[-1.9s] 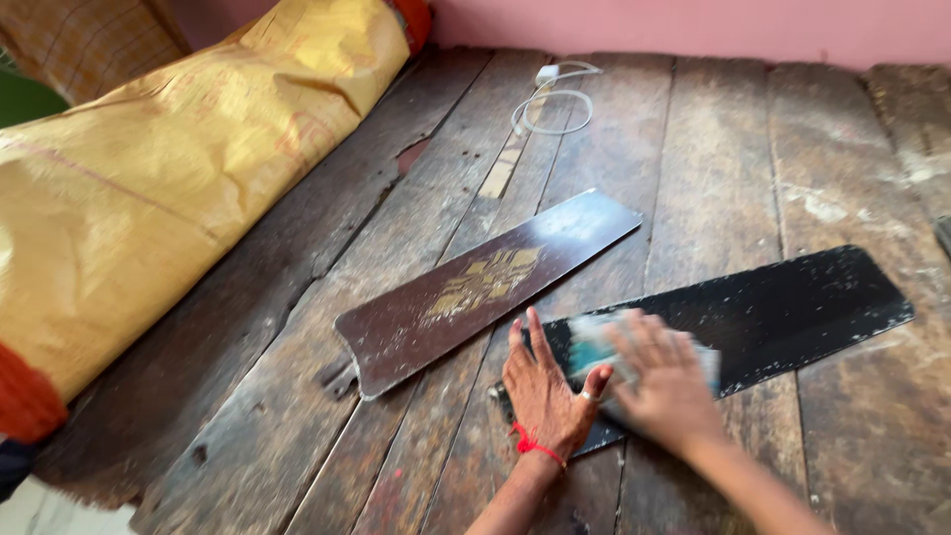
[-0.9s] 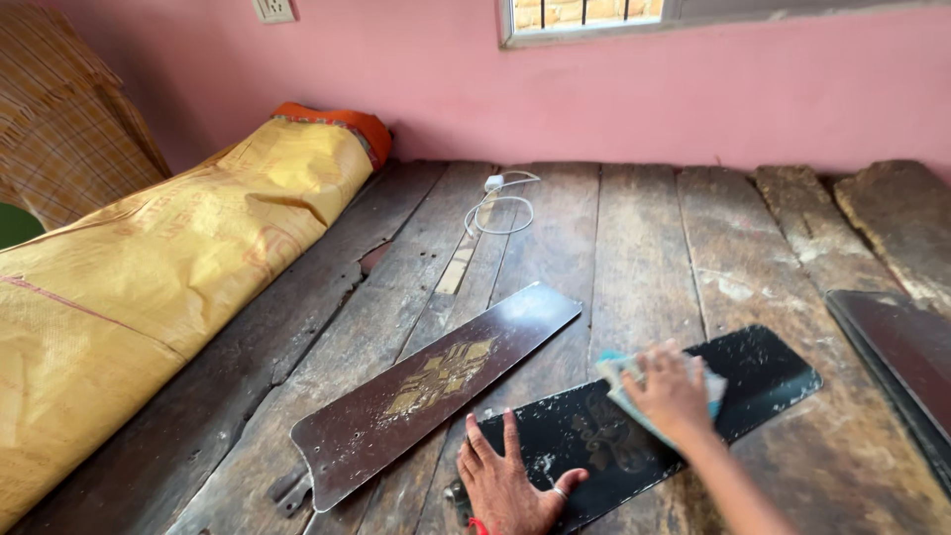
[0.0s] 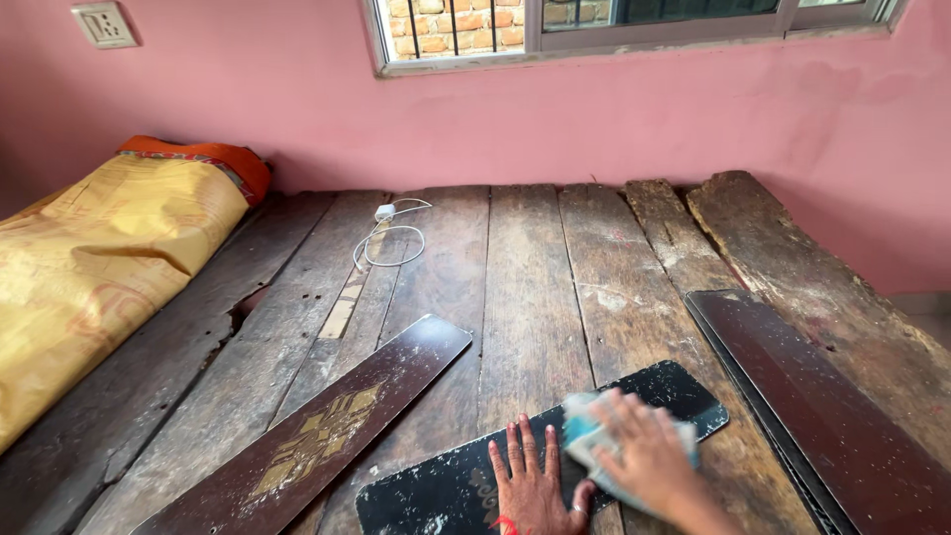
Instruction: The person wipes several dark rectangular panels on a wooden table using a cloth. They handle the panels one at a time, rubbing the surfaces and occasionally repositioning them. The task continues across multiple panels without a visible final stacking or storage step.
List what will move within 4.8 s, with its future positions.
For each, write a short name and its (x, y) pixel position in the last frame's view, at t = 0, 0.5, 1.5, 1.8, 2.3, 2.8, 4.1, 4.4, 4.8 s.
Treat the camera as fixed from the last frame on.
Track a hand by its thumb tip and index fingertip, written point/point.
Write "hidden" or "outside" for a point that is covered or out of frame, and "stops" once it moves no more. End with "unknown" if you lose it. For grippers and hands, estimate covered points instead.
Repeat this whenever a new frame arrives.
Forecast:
black ceiling fan blade: (553, 461) (554, 445) (562, 453) (559, 451) (565, 452) (572, 451) (538, 463) (560, 467) (559, 466)
white and teal cloth: (630, 443) (643, 423) (626, 431) (683, 399) (689, 404) (686, 411) (621, 415) (547, 455) (585, 443)
left hand: (588, 482)/(544, 425) (624, 499)/(552, 405) (628, 492)/(558, 410) (624, 496)/(557, 413) (630, 501)/(556, 408) (590, 528)/(517, 425) (507, 493)/(450, 435) (501, 509)/(453, 447) (471, 516)/(411, 462)
right hand: (599, 441)/(598, 393) (612, 412)/(620, 369) (599, 428)/(602, 383) (637, 390)/(652, 356) (641, 398)/(652, 358) (636, 403)/(649, 359) (580, 412)/(597, 371) (517, 458)/(522, 409) (550, 434)/(566, 392)

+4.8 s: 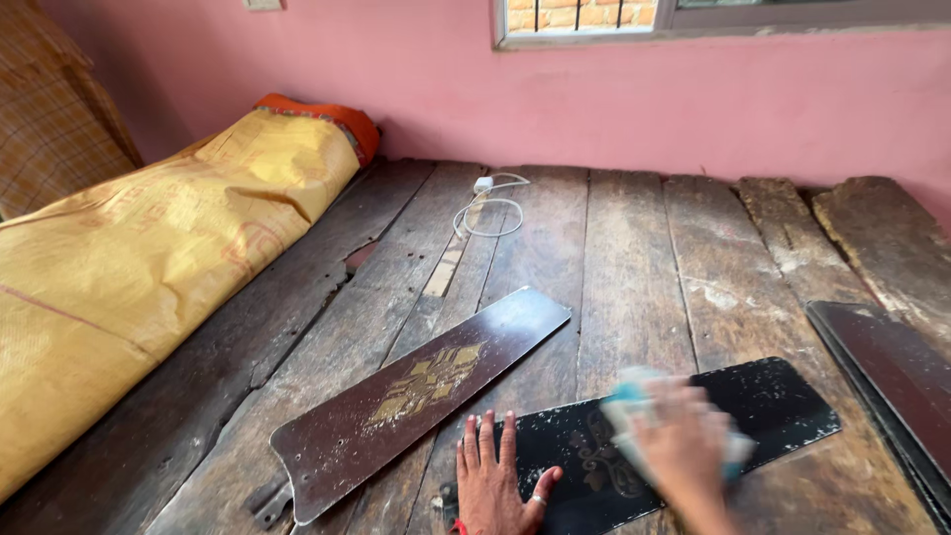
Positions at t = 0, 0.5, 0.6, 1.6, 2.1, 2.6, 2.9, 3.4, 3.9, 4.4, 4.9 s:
black ceiling fan blade: (654, 443) (643, 435) (646, 437) (644, 436) (645, 440) (631, 426) (629, 429) (633, 427) (643, 426) (629, 427) (645, 432)
white and teal cloth: (673, 431) (676, 431) (647, 433) (658, 429) (656, 428) (689, 423) (716, 405) (746, 391) (751, 387) (751, 395) (726, 410)
left hand: (561, 472)/(505, 413) (558, 489)/(492, 406) (558, 489)/(492, 406) (570, 503)/(498, 411) (569, 509)/(518, 424) (634, 486)/(596, 398) (617, 438)/(622, 404) (678, 485)/(642, 391) (680, 485)/(642, 393) (693, 480)/(634, 388) (665, 500)/(594, 403)
right hand: (637, 416)/(658, 379) (627, 425)/(645, 385) (608, 425)/(626, 387) (613, 425)/(627, 379) (621, 426)/(630, 383) (658, 422)/(666, 379) (683, 397)/(695, 368) (711, 379)/(727, 353) (708, 377)/(729, 346) (705, 382)/(726, 354) (684, 398)/(707, 366)

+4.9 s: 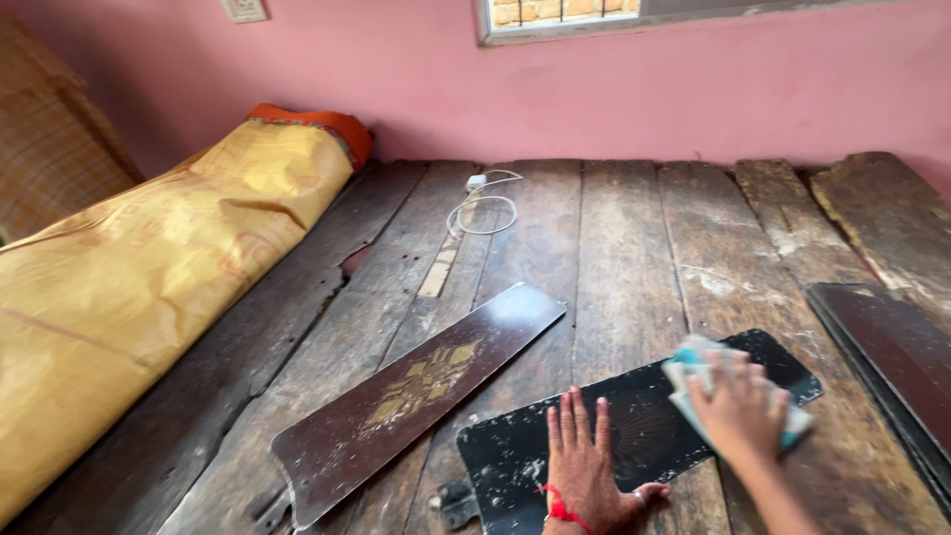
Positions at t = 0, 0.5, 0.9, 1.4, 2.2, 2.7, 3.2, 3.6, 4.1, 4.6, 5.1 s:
black ceiling fan blade: (646, 422) (657, 416) (657, 423) (645, 423) (686, 410) (698, 431) (673, 410) (678, 412) (676, 404) (678, 409) (670, 411)
white and teal cloth: (733, 394) (745, 387) (617, 438) (527, 456) (665, 386) (637, 475) (692, 457) (564, 414) (588, 380) (604, 424) (643, 431)
left hand: (670, 491)/(593, 395) (625, 491)/(548, 405) (563, 452)/(497, 410) (502, 462)/(452, 409) (531, 412)/(519, 409) (551, 532)/(548, 519) (522, 434)/(477, 411) (523, 431)/(460, 413) (521, 435)/(454, 413) (546, 454)/(493, 421) (608, 433)/(564, 384)
right hand: (688, 384)/(712, 349) (696, 374)/(723, 339) (588, 443)/(596, 394) (505, 466)/(497, 419) (640, 358)/(649, 341) (589, 459)/(594, 433) (657, 431)/(653, 403) (542, 400)/(523, 408) (552, 387)/(535, 377) (578, 421)/(573, 382) (606, 438)/(604, 400)

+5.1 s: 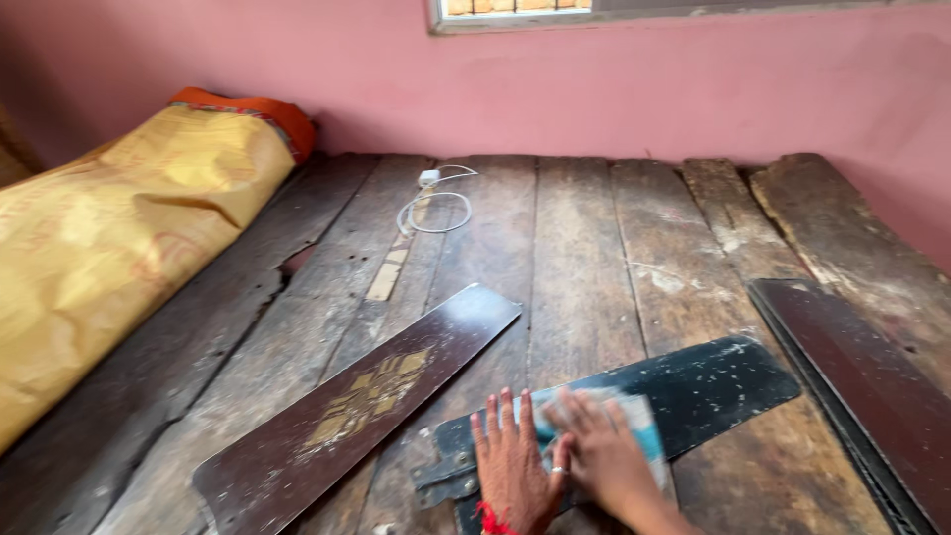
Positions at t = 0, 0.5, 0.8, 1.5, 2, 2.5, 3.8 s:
white and teal cloth: (602, 434) (684, 401) (763, 364) (654, 401) (606, 435) (612, 433) (665, 413)
left hand: (567, 442)/(520, 393) (633, 420)/(594, 370) (652, 426)/(610, 373) (666, 434)/(601, 366) (559, 486)/(505, 421) (529, 485)/(481, 425) (529, 481)/(484, 429)
right hand: (566, 443)/(563, 405) (651, 397)/(652, 360) (716, 348)/(729, 321) (617, 395)/(644, 359) (565, 434)/(582, 392) (574, 441)/(576, 398) (611, 409)/(614, 368)

